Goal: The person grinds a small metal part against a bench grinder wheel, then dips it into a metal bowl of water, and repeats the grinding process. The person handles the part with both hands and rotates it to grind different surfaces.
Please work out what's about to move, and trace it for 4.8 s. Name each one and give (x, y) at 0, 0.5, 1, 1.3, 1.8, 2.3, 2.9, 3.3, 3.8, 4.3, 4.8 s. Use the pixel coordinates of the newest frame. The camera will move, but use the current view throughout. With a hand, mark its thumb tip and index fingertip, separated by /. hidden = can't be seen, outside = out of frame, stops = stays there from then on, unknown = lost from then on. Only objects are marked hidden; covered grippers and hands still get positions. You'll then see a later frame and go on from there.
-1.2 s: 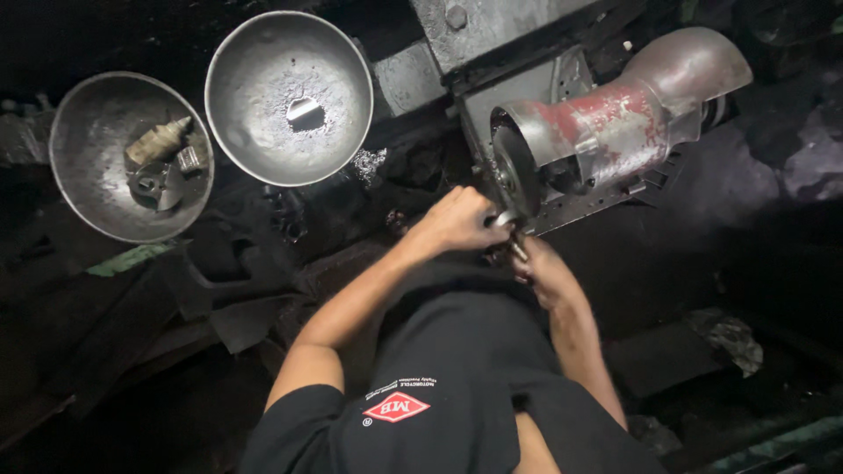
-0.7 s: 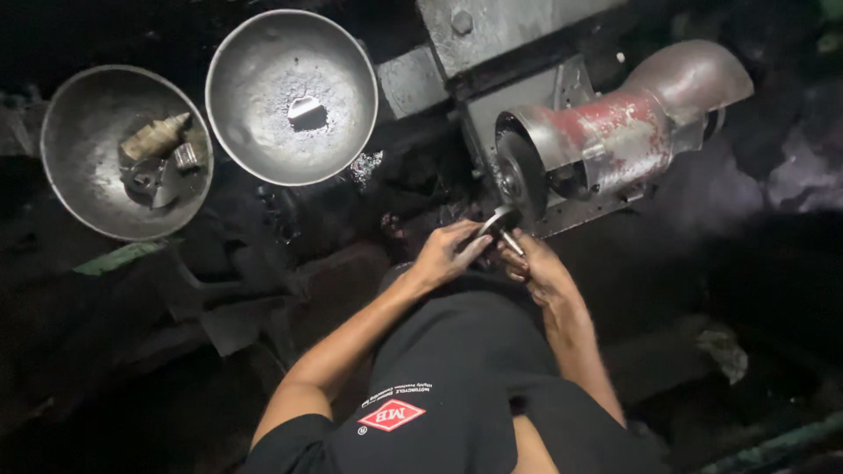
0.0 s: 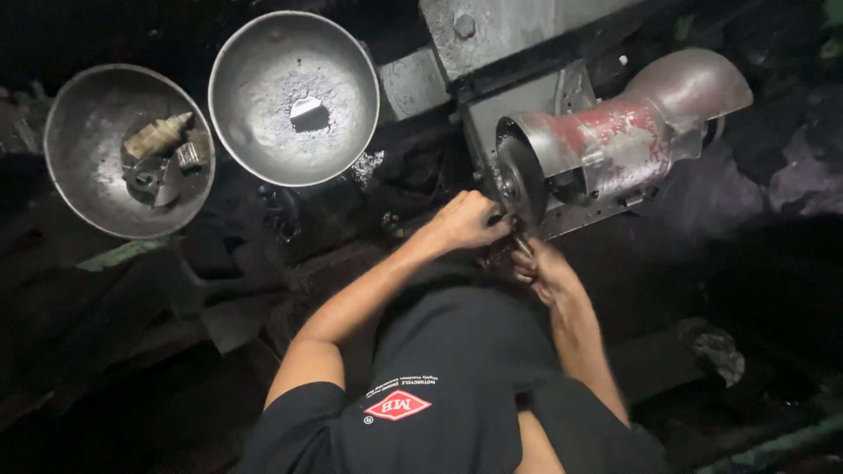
small metal disc with shaft: (507, 225) (492, 226) (508, 230) (508, 243) (507, 240) (508, 240) (514, 228) (518, 234) (508, 210) (517, 222) (510, 211)
left hand: (506, 227)/(503, 217) (481, 244)/(484, 228) (507, 224)/(489, 223) (507, 232)/(504, 240) (501, 228)/(510, 232) (499, 223)/(502, 226) (506, 214)/(515, 213) (497, 232)/(510, 224) (493, 204)/(504, 210) (501, 217)/(509, 220) (497, 206)/(502, 217)
right hand: (525, 236)/(521, 249) (509, 231)/(498, 250) (514, 236)/(511, 248) (540, 254)/(549, 253) (526, 241)/(534, 230) (525, 244)/(532, 228) (528, 234)/(530, 222) (523, 248)/(525, 237) (522, 222)/(522, 215) (522, 241)/(530, 223) (522, 225)/(518, 221)

